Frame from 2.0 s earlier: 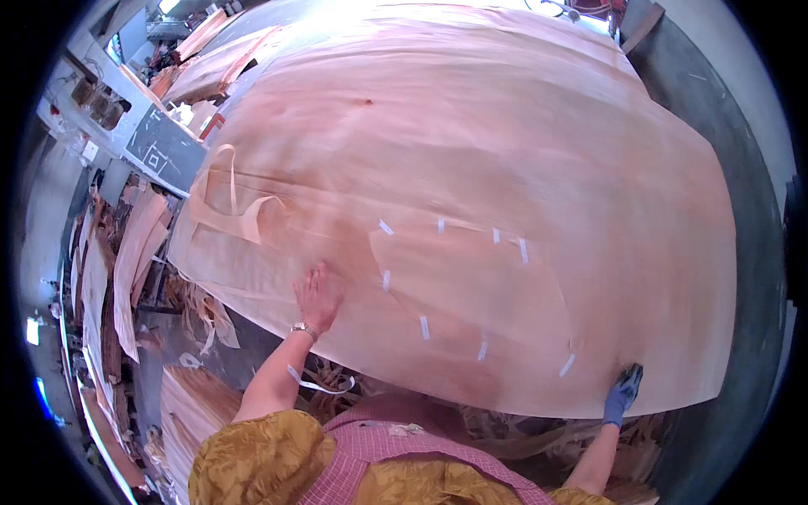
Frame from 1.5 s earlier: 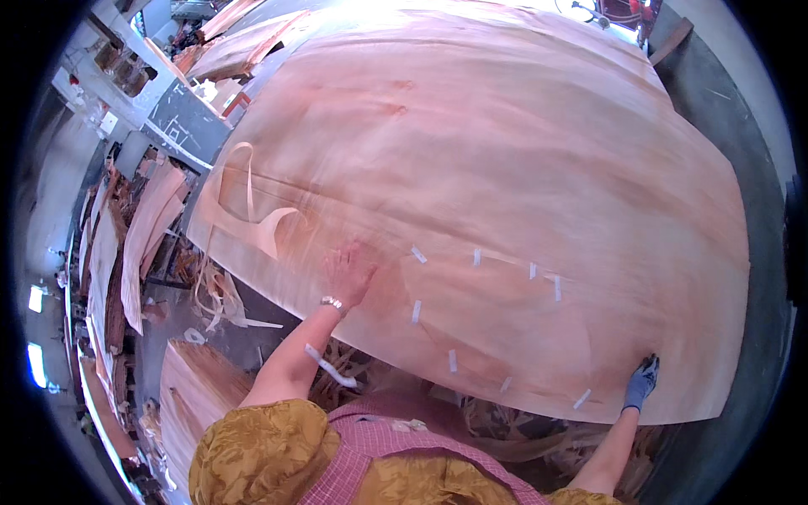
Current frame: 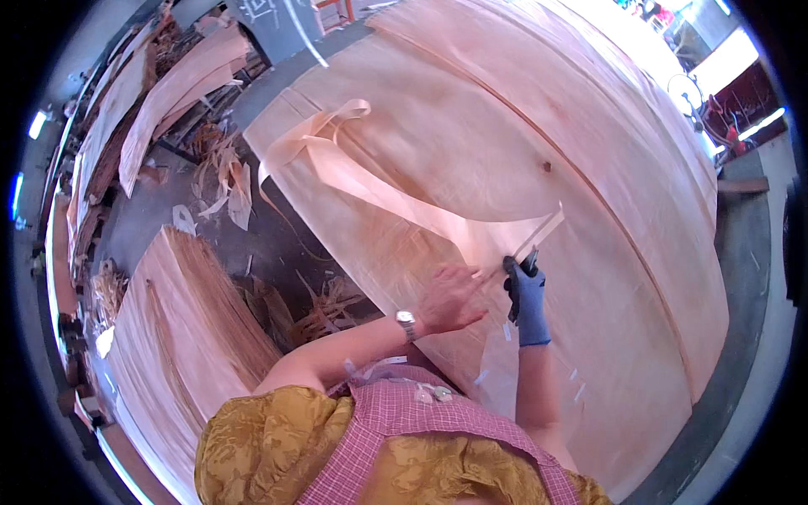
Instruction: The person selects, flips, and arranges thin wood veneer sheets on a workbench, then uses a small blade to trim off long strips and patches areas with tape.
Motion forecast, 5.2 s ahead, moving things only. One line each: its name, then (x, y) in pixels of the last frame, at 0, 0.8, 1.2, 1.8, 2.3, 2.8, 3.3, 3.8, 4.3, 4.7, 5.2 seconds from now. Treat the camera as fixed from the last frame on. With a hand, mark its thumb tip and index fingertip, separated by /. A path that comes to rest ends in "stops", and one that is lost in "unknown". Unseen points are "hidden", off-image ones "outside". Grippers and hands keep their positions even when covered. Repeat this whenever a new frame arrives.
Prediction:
large veneer sheet with taped patch: (492, 271) (506, 261) (502, 253) (471, 251) (456, 228) (480, 224) stops
long curled veneer offcut: (398, 202) (443, 168) (432, 171) (432, 171) (432, 171) (409, 193) (472, 123) (482, 105) (472, 99) (466, 98) (472, 94)
small utility knife: (530, 261) (564, 293) (552, 312) (593, 330) (586, 324) (478, 221) (539, 187) (533, 175) (507, 166) (510, 198) (519, 165)
white perforated tape strip: (372, 366) (395, 272) (363, 286) (336, 234) (302, 244) (301, 270) (377, 175) (406, 207) (410, 210) (418, 222) (422, 218)
left hand: (484, 298)/(481, 276) (484, 196)/(477, 163) (452, 222)/(451, 182) (382, 145)/(369, 116) (362, 152)/(341, 121) (378, 191)/(384, 170) (462, 108)/(468, 105) (511, 171)/(517, 160) (499, 152)/(505, 141) (507, 161)/(504, 146) (511, 171)/(508, 134)
right hand: (507, 259)/(511, 269) (562, 291)/(579, 283) (550, 313)/(568, 300) (591, 326)/(604, 322) (585, 323)/(597, 314) (473, 229)/(489, 210) (529, 187)/(537, 187) (521, 184)/(536, 178) (509, 177)/(514, 177) (518, 210)/(519, 206) (527, 172)/(527, 169)

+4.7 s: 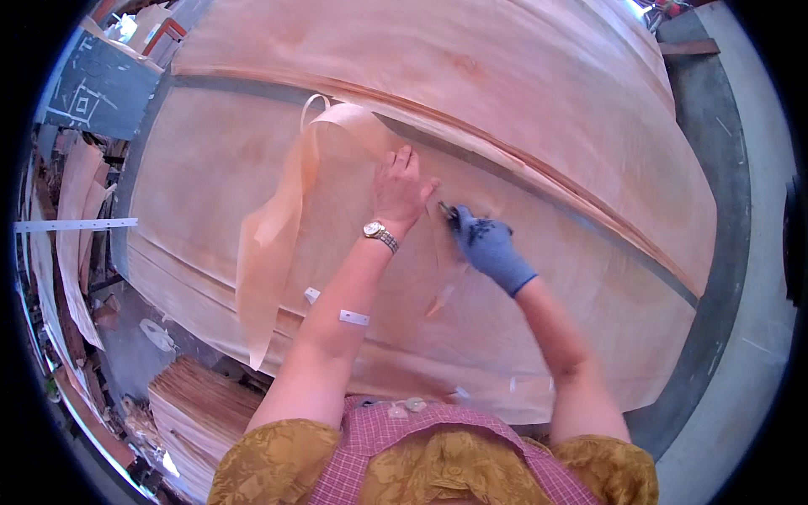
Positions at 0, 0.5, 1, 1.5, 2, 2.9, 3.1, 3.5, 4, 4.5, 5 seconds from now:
long curled veneer offcut: (335, 120) (340, 115) (341, 118) (333, 118) (206, 191) stops
small utility knife: (448, 213) (447, 169) (490, 230) (461, 208) (462, 206) (422, 294) (448, 314) (486, 199) (506, 207) (507, 235) (450, 336)
white perforated tape strip: (351, 317) (352, 313) (350, 313) (318, 290) (286, 341) (388, 317) (412, 318) (464, 209) (487, 225) (482, 244) (295, 402)
left hand: (428, 176)/(417, 154) (439, 187)/(417, 137) (439, 189)/(415, 134) (400, 154)/(418, 126) (373, 190)/(383, 172) (448, 182)/(443, 177) (441, 202)/(444, 194) (443, 208)/(450, 187) (444, 193)/(450, 173) (465, 243)/(479, 225) (292, 271)/(244, 238)
right hand: (463, 228)/(463, 219) (461, 177)/(460, 170) (498, 245)/(501, 240) (465, 218)/(469, 210) (464, 216)/(470, 205) (402, 328)/(400, 322) (437, 317)/(434, 308) (468, 205)/(463, 205) (487, 218)/(485, 222) (495, 250)/(489, 236) (424, 349)/(448, 332)

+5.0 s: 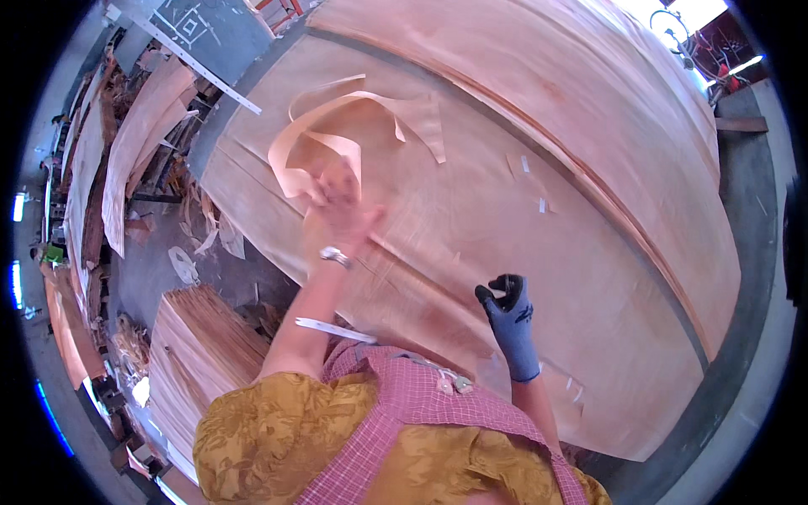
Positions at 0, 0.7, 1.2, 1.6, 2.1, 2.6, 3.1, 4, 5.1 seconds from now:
large veneer sheet with taped patch: (467, 246) (467, 246) (467, 246) (467, 246) (467, 246) (467, 246) (467, 246) (467, 246) (412, 265)
long curled veneer offcut: (297, 145) (494, 200) (688, 78) (546, 107) (547, 142) stops
small utility knife: (502, 285) (552, 273) (547, 225) (541, 192) (414, 402) (260, 460) (236, 449) (281, 418) (160, 273)
white perforated tape strip: (335, 330) (285, 357) (322, 193) (318, 182) (375, 191) (342, 222) (317, 245) (166, 269) (256, 76)
long thin wooden stick: hidden hidden hidden hidden hidden outside (298, 497) (374, 408) (273, 336)
left hand: (373, 207)/(347, 161) (433, 230)/(441, 215) (435, 147)/(446, 112) (443, 154)/(462, 119) (525, 247)/(546, 233) (408, 306)/(426, 297) (411, 312)/(427, 294) (208, 384)/(209, 382) (287, 105)/(318, 72)
right hand: (478, 292)/(501, 283) (527, 275)/(522, 264) (710, 105)/(710, 87) (532, 178)/(535, 149) (409, 399)/(430, 401) (256, 458)/(253, 459) (234, 448)/(235, 451) (278, 413)/(288, 407) (164, 264)/(171, 260)

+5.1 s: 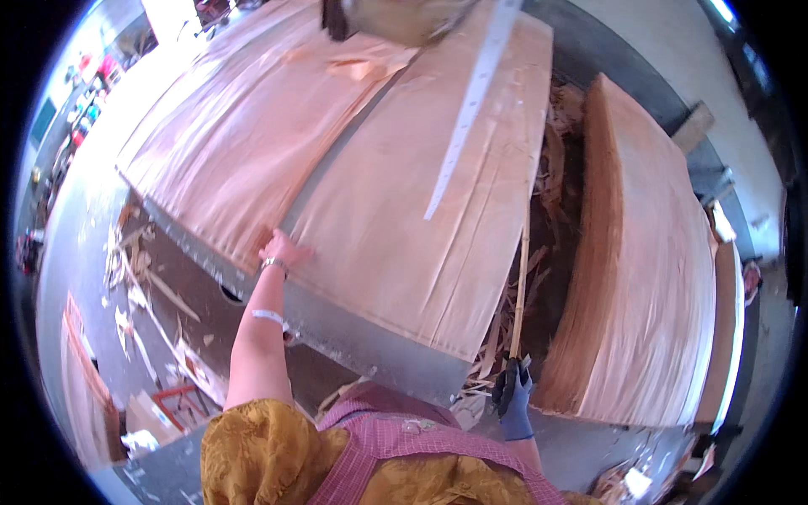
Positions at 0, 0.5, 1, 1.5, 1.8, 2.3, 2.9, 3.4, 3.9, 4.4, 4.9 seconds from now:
large veneer sheet with taped patch: (429, 189) (467, 171) (518, 203) (550, 212) (568, 219) (618, 294) (674, 328) (698, 350) (705, 339) (685, 326) (673, 331)
small utility knife: (525, 366) (455, 379) (447, 369) (478, 359) (498, 352) (623, 435) (687, 435) (696, 430) (698, 404) (676, 410) (664, 416)
white perforated tape strip: (268, 316) (270, 314) (467, 302) (467, 306) (431, 293) (413, 376) (512, 415) (575, 457) (601, 436) (570, 448) (579, 456)
long thin wooden stick: (525, 240) (484, 234) (439, 346) (448, 366) hidden hidden hidden hidden hidden hidden hidden
left hand: (312, 254)/(277, 234) (391, 231)/(381, 224) (546, 300)/(546, 290) (564, 324)/(558, 314) (551, 267)/(553, 251) (516, 321)/(502, 306) (539, 353)/(539, 347) (613, 379)/(609, 381) (636, 368)/(632, 373) (598, 379)/(596, 383) (601, 397)/(597, 395)
right hand: (514, 363)/(505, 362) (450, 377)/(454, 373) (441, 371)/(452, 366) (452, 379)/(473, 372) (490, 353)/(501, 347) (620, 432)/(612, 429) (688, 428)/(683, 426) (696, 425)/(693, 423) (699, 400)/(696, 399) (677, 407)/(674, 407) (664, 414)/(664, 412)

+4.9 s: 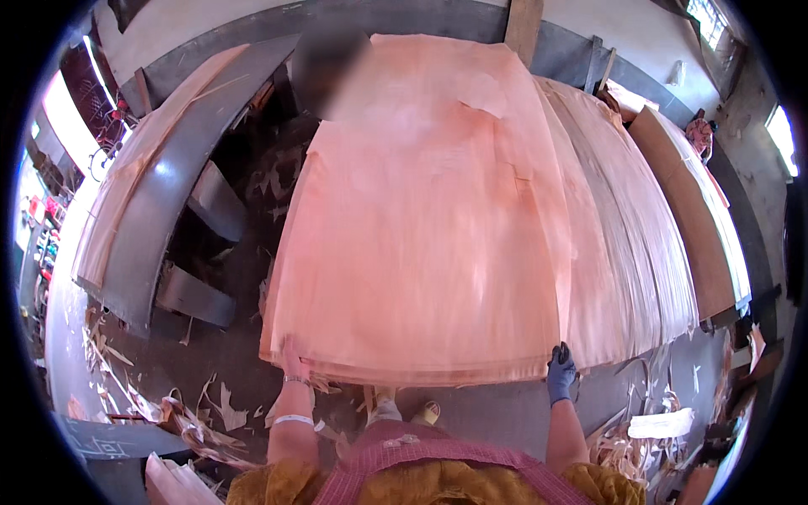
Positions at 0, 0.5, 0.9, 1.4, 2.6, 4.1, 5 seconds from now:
large veneer sheet with taped patch: (423, 215) (413, 234) (401, 256) (401, 269) (407, 294) (460, 216) (417, 192)
small utility knife: (563, 352) (553, 362) (554, 363) (558, 361) (557, 369) hidden hidden
white perforated tape strip: (294, 419) (294, 431) (287, 426) (292, 423) (268, 426) (382, 399) (312, 488)
long thin wooden stick: hidden hidden hidden hidden hidden (625, 266) (563, 190)
left hand: (288, 334)/(293, 335) (279, 339)/(274, 339) (271, 340)/(271, 346) (284, 348)/(284, 354) (280, 356)/(282, 362) (432, 356)/(422, 335) (355, 405)/(340, 384)
right hand: (555, 350)/(562, 345) (545, 360)/(553, 351) (546, 359)/(554, 350) (553, 360)/(560, 349) (546, 366)/(559, 359) (602, 391)/(603, 397) (577, 284)/(574, 295)

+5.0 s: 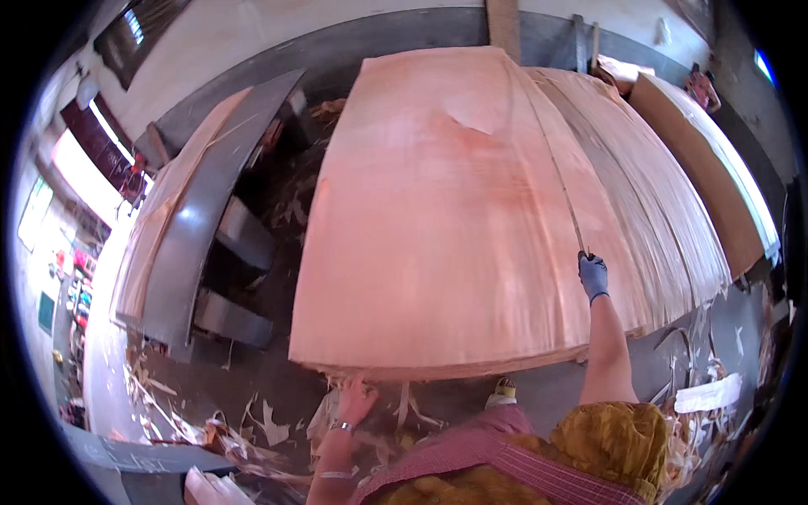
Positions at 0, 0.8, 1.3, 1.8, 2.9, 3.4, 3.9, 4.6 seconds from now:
small utility knife: hidden (401, 246) (312, 245) (312, 178) (255, 159) (179, 206) (165, 234) (165, 237)
white perforated tape strip: (338, 475) (211, 434) (184, 338) (181, 316) (167, 285) (161, 280) stops
long thin wooden stick: (553, 164) (381, 150) hidden hidden hidden hidden hidden hidden
left hand: (379, 392)/(366, 374) (232, 370)/(232, 364) (204, 278)/(207, 276) (187, 265)/(189, 266) (162, 252)/(161, 255) (156, 252)/(156, 255) (158, 253)/(157, 256) (163, 253)/(159, 254)
right hand: (585, 254)/(586, 266) (396, 235)/(394, 249) (309, 239)/(309, 249) (304, 191)/(307, 186) (253, 162)/(256, 159) (180, 206)/(179, 207) (168, 234)/(166, 234) (167, 237)/(167, 236)

